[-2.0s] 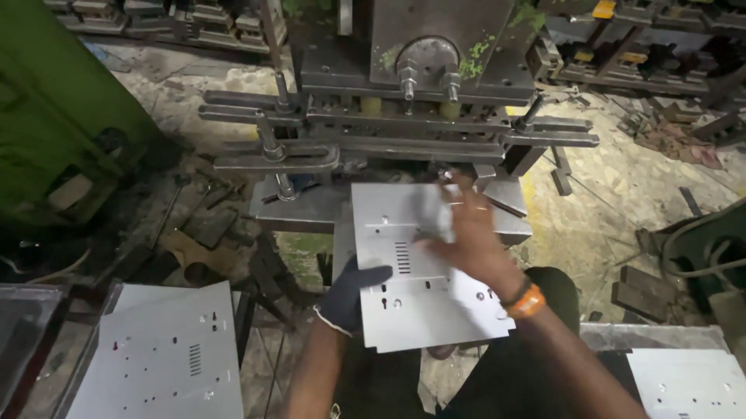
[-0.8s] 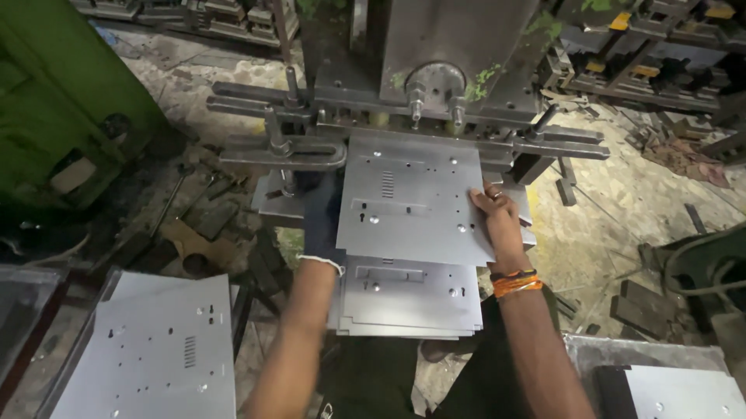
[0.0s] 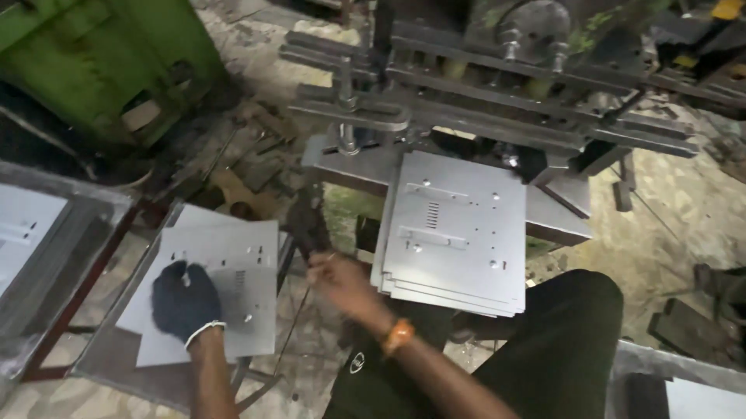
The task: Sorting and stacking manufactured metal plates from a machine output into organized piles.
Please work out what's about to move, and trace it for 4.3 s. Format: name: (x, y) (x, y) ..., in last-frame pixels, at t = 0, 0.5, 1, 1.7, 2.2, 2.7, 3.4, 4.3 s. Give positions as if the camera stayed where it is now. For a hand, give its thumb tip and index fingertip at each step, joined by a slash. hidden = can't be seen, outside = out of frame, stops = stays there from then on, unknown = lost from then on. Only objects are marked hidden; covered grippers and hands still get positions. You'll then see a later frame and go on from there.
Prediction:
perforated silver metal plate: (213, 291) (209, 284) (210, 273) (459, 191) (478, 152) (478, 158) (492, 236) (490, 152)
left hand: (192, 266)/(180, 266) (135, 277)/(121, 293) (131, 265)/(124, 292) (401, 205)/(405, 196) (409, 148)/(412, 147) (406, 150)/(411, 149) (432, 234)/(448, 215) (428, 130)/(439, 126)
right hand: (311, 277)/(312, 263) (264, 318)/(265, 318) (262, 311)/(264, 311) (517, 211)/(514, 199) (529, 174)/(528, 176) (520, 173)/(522, 172) (452, 222)/(477, 150) (536, 165)/(531, 165)

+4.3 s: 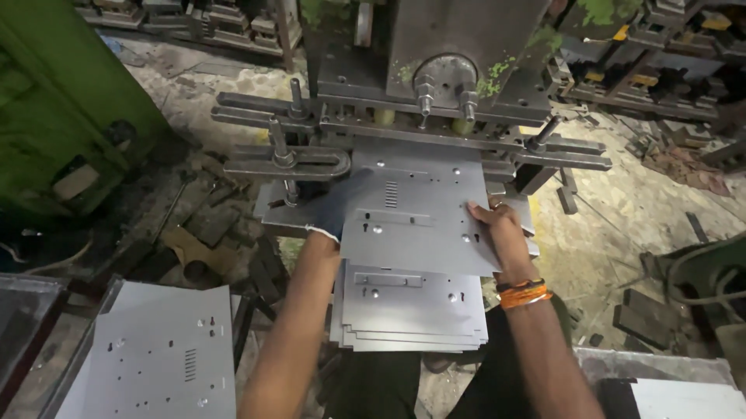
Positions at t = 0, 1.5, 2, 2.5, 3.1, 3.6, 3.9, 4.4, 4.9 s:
perforated silver metal plate: (418, 207) (374, 297) (376, 321) stops
perforated silver metal plate: (162, 363) (162, 363) (150, 388) (160, 377) (158, 366) (310, 317) (405, 272) (408, 228) (406, 227)
left hand: (367, 182)/(378, 175) (255, 279)/(255, 256) (98, 410)/outside (83, 407)/outside (66, 386)/(64, 406) (234, 337)/(225, 316) (348, 285)/(364, 277) (356, 229)/(360, 226) (347, 227)/(345, 233)
right hand: (472, 205)/(469, 204) (437, 247)/(451, 221) (230, 396)/(231, 398) (228, 401)/(230, 401) (232, 393)/(232, 388) (380, 342)/(403, 312) (477, 274)/(472, 255) (471, 232)/(464, 218) (467, 233)/(464, 228)

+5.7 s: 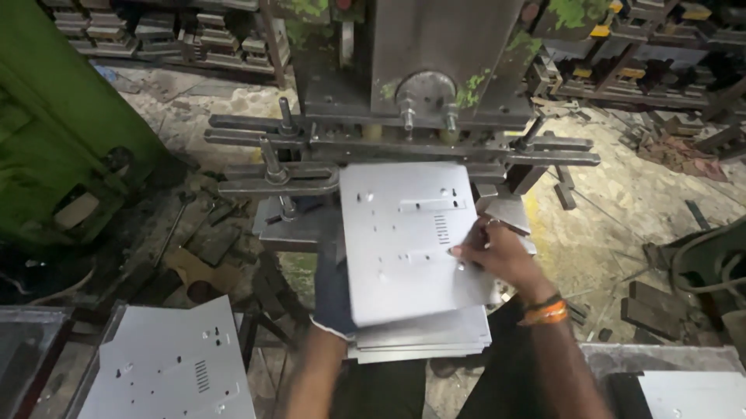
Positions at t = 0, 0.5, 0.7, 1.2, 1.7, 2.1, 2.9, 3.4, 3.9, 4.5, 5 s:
perforated silver metal plate: (414, 242) (442, 287) (435, 283) (432, 279) (429, 254) (410, 208) (405, 207) (408, 207) (383, 277) stops
left hand: (351, 241)/(367, 229) (378, 279)/(402, 259) (399, 296)/(408, 254) (392, 275)/(397, 243) (386, 246)/(380, 215) (367, 192)/(371, 183) (360, 191)/(362, 185) (358, 190)/(361, 186) (264, 235)/(262, 232) (144, 358)/(111, 373) (128, 347)/(106, 368)
right hand: (455, 242)/(467, 231) (413, 263)/(413, 192) (440, 257)/(461, 199) (482, 285)/(487, 268) (488, 253)/(484, 238) (469, 206)/(463, 201) (464, 201)/(458, 194) (462, 204)/(460, 197) (387, 256)/(382, 229) (239, 392)/(236, 392) (236, 390)/(237, 382)

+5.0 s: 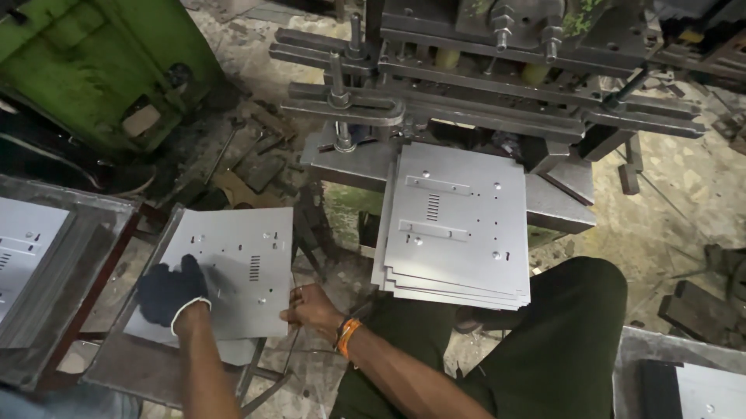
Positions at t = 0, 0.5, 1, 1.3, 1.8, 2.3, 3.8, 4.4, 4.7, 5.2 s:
perforated silver metal plate: (231, 274) (234, 272) (233, 273) (278, 253) (499, 199) (498, 164) (491, 243) (504, 235) (513, 201) (492, 156)
left hand: (186, 256)/(166, 272) (176, 256)/(162, 288) (155, 254)/(156, 280) (199, 254)/(200, 245) (448, 205)/(450, 199) (438, 154)/(441, 159) (426, 191)/(457, 194) (477, 233)/(483, 205) (454, 154)/(471, 156) (447, 133)/(449, 129)
right hand: (281, 314)/(282, 307) (283, 314)/(285, 309) (281, 320)/(281, 297) (345, 292)/(345, 262) (561, 219)/(555, 203) (556, 174)/(548, 164) (516, 210)/(503, 153) (515, 232)/(546, 170) (580, 202)/(586, 217) (556, 158)/(547, 159)

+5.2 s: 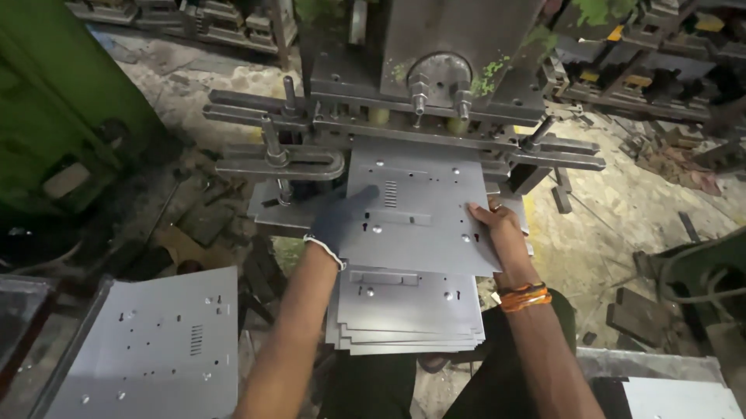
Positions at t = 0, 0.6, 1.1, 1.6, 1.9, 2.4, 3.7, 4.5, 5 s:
perforated silver metal plate: (420, 207) (414, 204) (414, 206) (402, 284) stops
perforated silver metal plate: (163, 345) (163, 345) (163, 345) (163, 345) (163, 345) (170, 359) (173, 350) (193, 307) (390, 263)
left hand: (373, 191)/(376, 185) (366, 190)/(368, 184) (362, 192)/(363, 188) (285, 226)/(278, 219) (194, 270)/(182, 265) (139, 344)/(97, 355) (76, 352)/(57, 377) (109, 318)/(132, 335) (324, 285)/(330, 277)
right hand: (473, 206)/(467, 206) (463, 205)/(458, 198) (463, 204)/(466, 199) (447, 231)/(455, 211) (269, 342)/(269, 316) (236, 389)/(230, 390) (233, 388)/(237, 386) (252, 370)/(249, 352) (453, 275)/(445, 262)

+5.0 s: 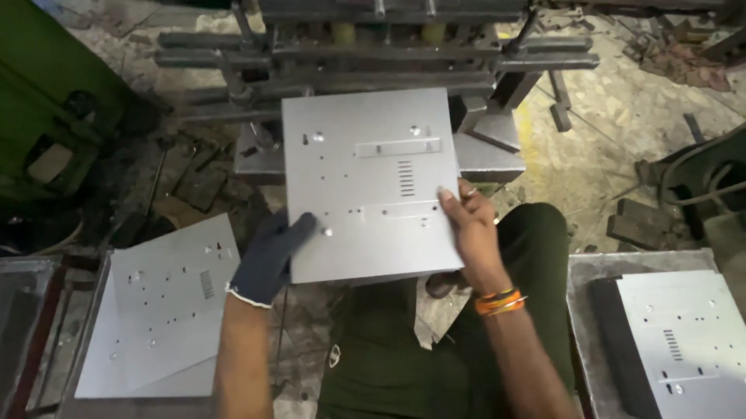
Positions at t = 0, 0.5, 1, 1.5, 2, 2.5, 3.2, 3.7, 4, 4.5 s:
perforated silver metal plate: (373, 185) (400, 127) (394, 130) (395, 137) (397, 186) (426, 193) (401, 132) (397, 137) (391, 189) (391, 189)
perforated silver metal plate: (175, 298) (175, 298) (175, 298) (175, 298) (175, 298) (175, 298) (175, 298) (175, 298) (175, 298) (163, 308)
left hand: (309, 217)/(316, 209) (341, 138)/(347, 135) (328, 125)/(333, 137) (327, 131)/(331, 139) (328, 158)/(360, 151) (374, 204)/(382, 183) (338, 121)/(346, 121) (326, 121)/(329, 119) (291, 160)/(289, 154) (111, 297)/(66, 310)
right hand: (442, 192)/(434, 181) (464, 132)/(455, 123) (453, 126)/(448, 128) (452, 131)/(449, 132) (438, 162)/(441, 122) (420, 185)/(445, 123) (460, 116)/(453, 112) (452, 119)/(451, 124) (454, 147)/(464, 129) (238, 299)/(239, 271)

